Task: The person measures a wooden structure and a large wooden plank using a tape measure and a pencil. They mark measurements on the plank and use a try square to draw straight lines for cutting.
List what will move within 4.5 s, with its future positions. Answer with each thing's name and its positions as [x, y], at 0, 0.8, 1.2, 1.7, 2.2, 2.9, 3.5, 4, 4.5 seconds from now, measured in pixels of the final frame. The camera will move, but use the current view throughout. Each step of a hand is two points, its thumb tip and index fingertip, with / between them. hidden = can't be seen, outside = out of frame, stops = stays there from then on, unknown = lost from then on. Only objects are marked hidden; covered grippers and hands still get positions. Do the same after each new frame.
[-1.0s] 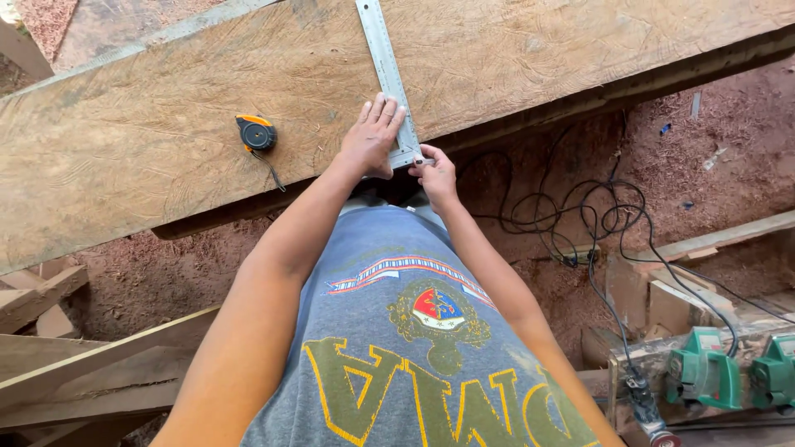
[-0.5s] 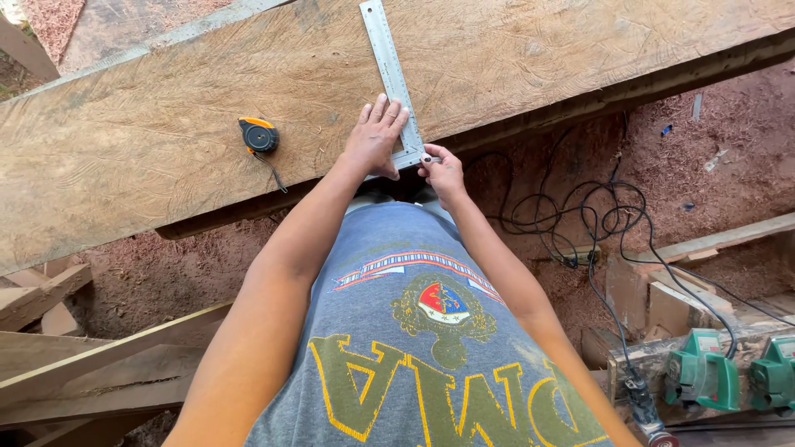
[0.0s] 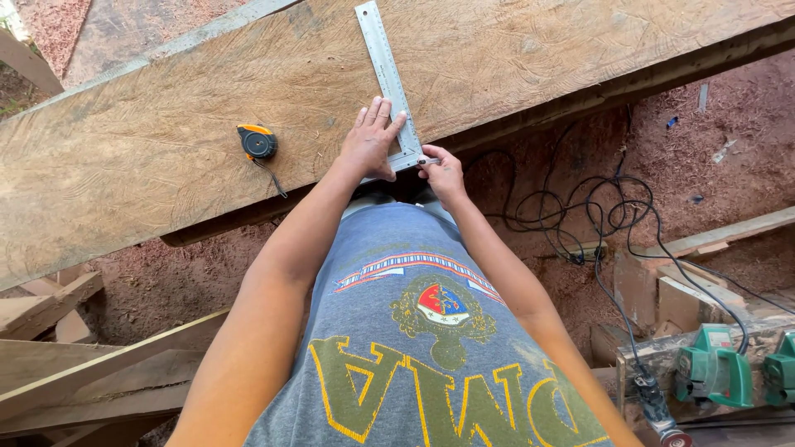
gray pencil: [427, 161] [423, 168] [423, 168] [426, 122] [430, 66] [386, 13] [403, 71] [471, 148] [488, 151]
left hand: [389, 181]/[404, 113] [389, 183]/[404, 114] [389, 184]/[404, 114] [388, 185]/[404, 115] [380, 181]/[395, 110] [381, 175]/[395, 108] [381, 168]/[398, 110] [385, 179]/[400, 111] [395, 174]/[404, 139]
right hand: [418, 160]/[417, 147] [415, 164]/[411, 148] [414, 163]/[409, 148] [474, 156]/[467, 152] [424, 66]/[424, 56] [388, 15]/[387, 5] [406, 72]/[405, 68] [464, 165]/[461, 150] [482, 167]/[475, 167]

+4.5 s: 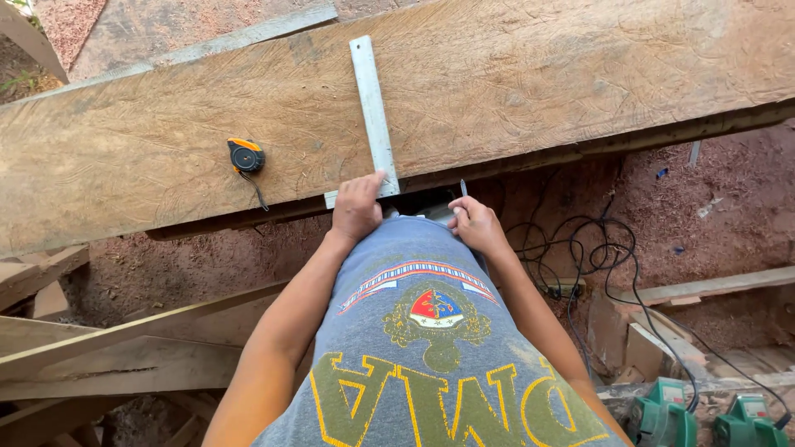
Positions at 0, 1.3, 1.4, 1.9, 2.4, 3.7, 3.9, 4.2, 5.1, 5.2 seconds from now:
metal try square: [375, 120] [368, 157] [360, 145] [363, 70] [376, 77] [378, 78] [377, 77] [377, 76] [373, 75] [371, 73]
gray pencil: [465, 194] [443, 170] [431, 169] [500, 234] [490, 256] [493, 219] [491, 215] [489, 206] [425, 103] [407, 73]
left hand: [374, 204]/[385, 173] [330, 145]/[321, 123] [317, 125]/[306, 99] [337, 15]/outside [372, 56]/outside [374, 59]/[353, 1] stops
right hand: [457, 209]/[451, 206] [414, 200]/[424, 177] [402, 198]/[414, 171] [459, 233]/[483, 220] [454, 252]/[479, 242] [477, 216]/[487, 207] [474, 213]/[483, 204] [470, 206]/[483, 196] [422, 105]/[428, 85] [403, 78]/[408, 60]

